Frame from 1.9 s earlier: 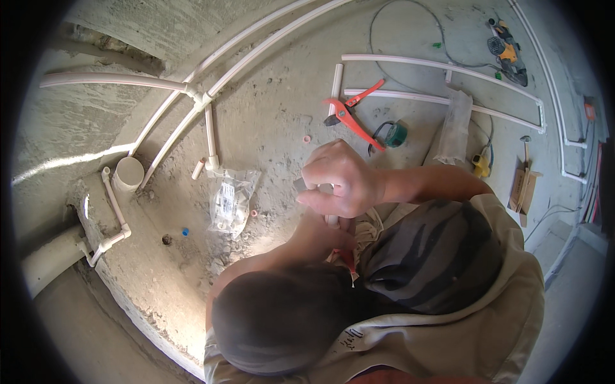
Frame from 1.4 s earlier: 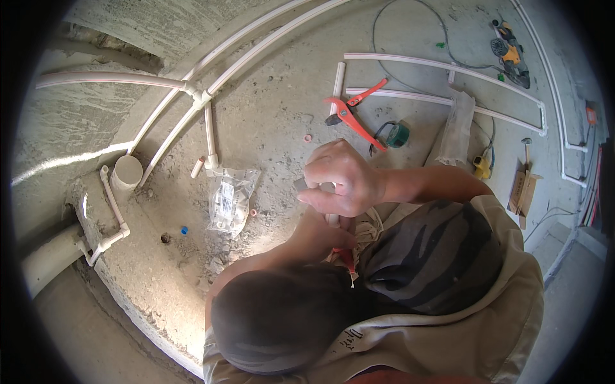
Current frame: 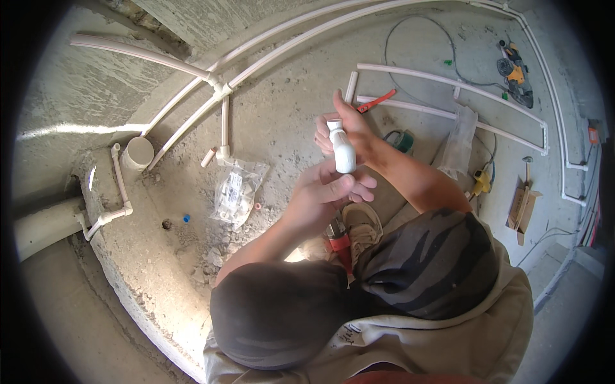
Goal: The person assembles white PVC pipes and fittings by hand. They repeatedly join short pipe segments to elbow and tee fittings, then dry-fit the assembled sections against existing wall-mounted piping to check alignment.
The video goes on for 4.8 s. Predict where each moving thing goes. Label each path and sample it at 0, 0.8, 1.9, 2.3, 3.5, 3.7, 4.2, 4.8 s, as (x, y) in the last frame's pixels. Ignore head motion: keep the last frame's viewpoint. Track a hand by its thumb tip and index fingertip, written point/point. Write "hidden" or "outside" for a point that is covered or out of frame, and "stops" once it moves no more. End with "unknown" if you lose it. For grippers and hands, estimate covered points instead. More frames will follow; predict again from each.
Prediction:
white pipe assembly with two elbows: (341, 147) (324, 176) (281, 140) (229, 149) (217, 189) (225, 186) (216, 200) (197, 155)
red pipe cutter: (366, 107) (366, 107) (366, 107) (366, 107) (355, 135) (359, 138) (365, 142) (364, 140)
left hand: (345, 169)/(362, 164) (343, 207)/(339, 206) (293, 142)/(300, 133) (250, 146)/(254, 146) (233, 195)/(222, 194) (240, 195)/(229, 192) (224, 212)/(218, 208) (214, 153)/(211, 155)
right hand: (336, 89)/(331, 134) (323, 183)/(311, 155) (425, 314)/(433, 293) (442, 245)/(443, 240) (371, 146)/(352, 124) (375, 147)/(357, 130) (375, 149)/(362, 133) (365, 137)/(362, 133)

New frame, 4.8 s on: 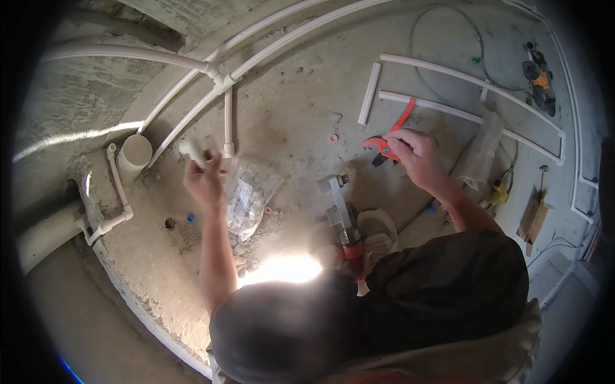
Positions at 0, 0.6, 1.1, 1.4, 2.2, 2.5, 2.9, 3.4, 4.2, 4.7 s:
white pipe assembly with two elbows: (198, 156) (268, 182) (271, 180) (262, 183) (322, 166) (403, 148) (388, 150) (374, 155) (361, 166) (357, 168)
short white pipe with red stripe: (402, 144) (371, 166) (371, 170) (363, 167) (318, 181) (299, 187) (277, 182) (291, 193) (310, 195) (312, 195)
left hand: (216, 154)/(214, 155) (259, 173)/(277, 182) (285, 185)/(285, 185) (276, 186)/(278, 187) (323, 173)/(328, 159) (300, 181)/(296, 163) (285, 174)/(286, 175) (300, 191)/(289, 191) (299, 194)/(299, 195) (304, 198)/(301, 196)
right hand: (389, 143)/(385, 137) (365, 147)/(354, 178) (374, 160)/(369, 167) (365, 166)/(363, 162) (324, 210)/(320, 179) (371, 172)/(371, 160) (382, 174)/(368, 155) (368, 179)/(359, 167) (359, 189)/(353, 177) (354, 192)/(347, 179)

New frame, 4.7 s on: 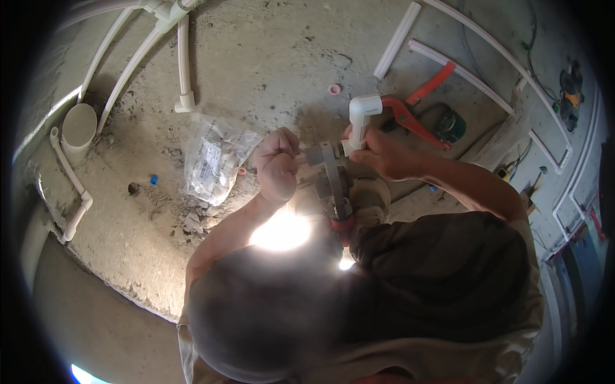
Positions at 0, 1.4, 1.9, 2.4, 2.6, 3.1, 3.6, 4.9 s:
white pipe assembly with two elbows: (358, 128) (368, 161) (371, 158) (363, 131) stops
short white pipe with red stripe: (299, 159) (297, 178) (300, 177) (298, 171) stops
left hand: (289, 162)/(285, 160) (293, 163)/(288, 174) (300, 158)/(292, 170) (296, 145)/(291, 163) (298, 138)/(292, 155) (301, 131)/(296, 147) (302, 128)/(299, 143) (298, 166)/(291, 167)
right hand: (352, 159)/(344, 138) (350, 187)/(351, 184) (354, 186)/(353, 185) (350, 168)/(359, 164) (351, 162)/(359, 159) (351, 161)/(365, 165) (351, 162)/(360, 160) (352, 163)/(348, 144)

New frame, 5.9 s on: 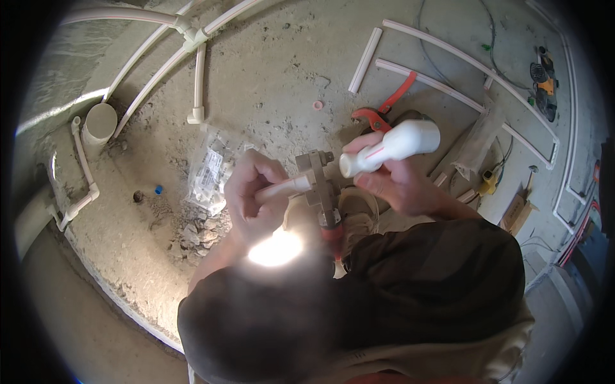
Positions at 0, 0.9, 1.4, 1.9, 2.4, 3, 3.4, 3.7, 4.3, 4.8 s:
white pipe assembly with two elbows: (381, 152) (367, 171) (367, 183) (369, 184) (376, 207) (389, 215) (373, 232) (375, 239) (381, 238) (380, 204)
short white pipe with red stripe: (283, 189) (302, 201) (306, 206) (313, 208) (321, 218) (298, 213) (305, 229) (318, 228) (325, 234) (323, 206)
left hand: (279, 187)/(275, 180) (293, 204)/(293, 199) (295, 214)/(303, 205) (295, 212)/(305, 207) (304, 219)/(310, 220) (263, 192)/(282, 193) (268, 225)/(286, 218) (300, 219)/(291, 227) (311, 231)/(298, 230) (321, 195)/(300, 199)
right hand: (361, 181)/(349, 155) (344, 211)/(331, 182) (342, 217)/(328, 187) (343, 215)/(329, 189) (338, 226)/(340, 219) (333, 218)/(334, 204) (335, 241)/(336, 228) (334, 247)/(337, 234) (337, 255)/(348, 232) (336, 217)/(345, 190)

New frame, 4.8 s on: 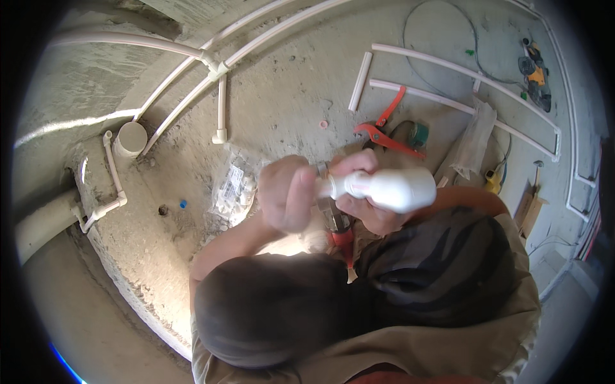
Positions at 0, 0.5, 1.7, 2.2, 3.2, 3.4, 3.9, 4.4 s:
white pipe assembly with two elbows: (370, 187) (328, 124) (357, 193) (366, 181) (355, 217) (358, 221) (318, 170) (340, 180)
short white pipe with red stripe: (321, 187) (283, 137) (352, 150) (361, 142) (321, 223) (327, 226) (340, 119) (354, 126)
left hand: (317, 174)/(304, 186) (281, 85)/(275, 135) (355, 189)/(336, 100) (360, 175)/(345, 106) (294, 199)/(315, 215) (296, 206)/(325, 225) (343, 186)/(303, 93) (348, 189)/(343, 171)
right hand: (335, 203)/(339, 175) (329, 198)/(335, 152) (330, 202)/(329, 183) (348, 176)/(336, 163) (338, 237)/(329, 211) (346, 240)/(335, 211) (360, 152)/(329, 140) (430, 121)/(360, 83)

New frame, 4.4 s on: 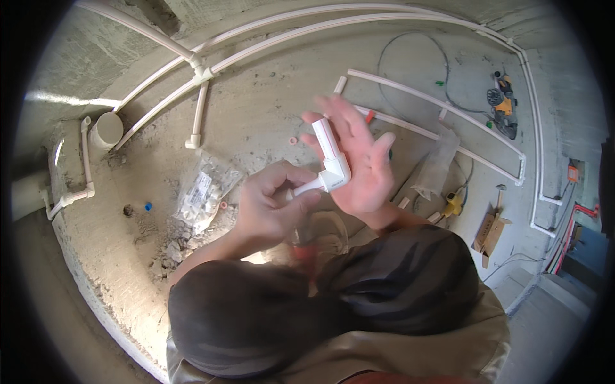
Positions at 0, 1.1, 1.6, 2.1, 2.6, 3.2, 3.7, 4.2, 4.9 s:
white pipe assembly with two elbows: (307, 187) (317, 210) (315, 215) (314, 214) (317, 203) (322, 198) (327, 217) (331, 216) (284, 197)
short white pipe with red stripe: (325, 138) (335, 167) (335, 178) (335, 175) (334, 156) (327, 157) (319, 198) (314, 198) (342, 289)
left hand: (314, 196)/(311, 180) (323, 220)/(322, 200) (324, 225)/(322, 205) (322, 223)/(320, 205) (325, 212)/(322, 197) (317, 213)/(319, 198) (314, 228)/(318, 210) (322, 205)/(321, 190) (323, 220)/(328, 210)
right hand: (394, 136)/(334, 100) (436, 181)/(341, 135) (426, 189)/(338, 144) (421, 189)/(335, 149) (412, 151)/(336, 131) (394, 143)/(331, 131) (408, 253)/(316, 144) (315, 275)/(323, 176) (315, 267)/(309, 191)

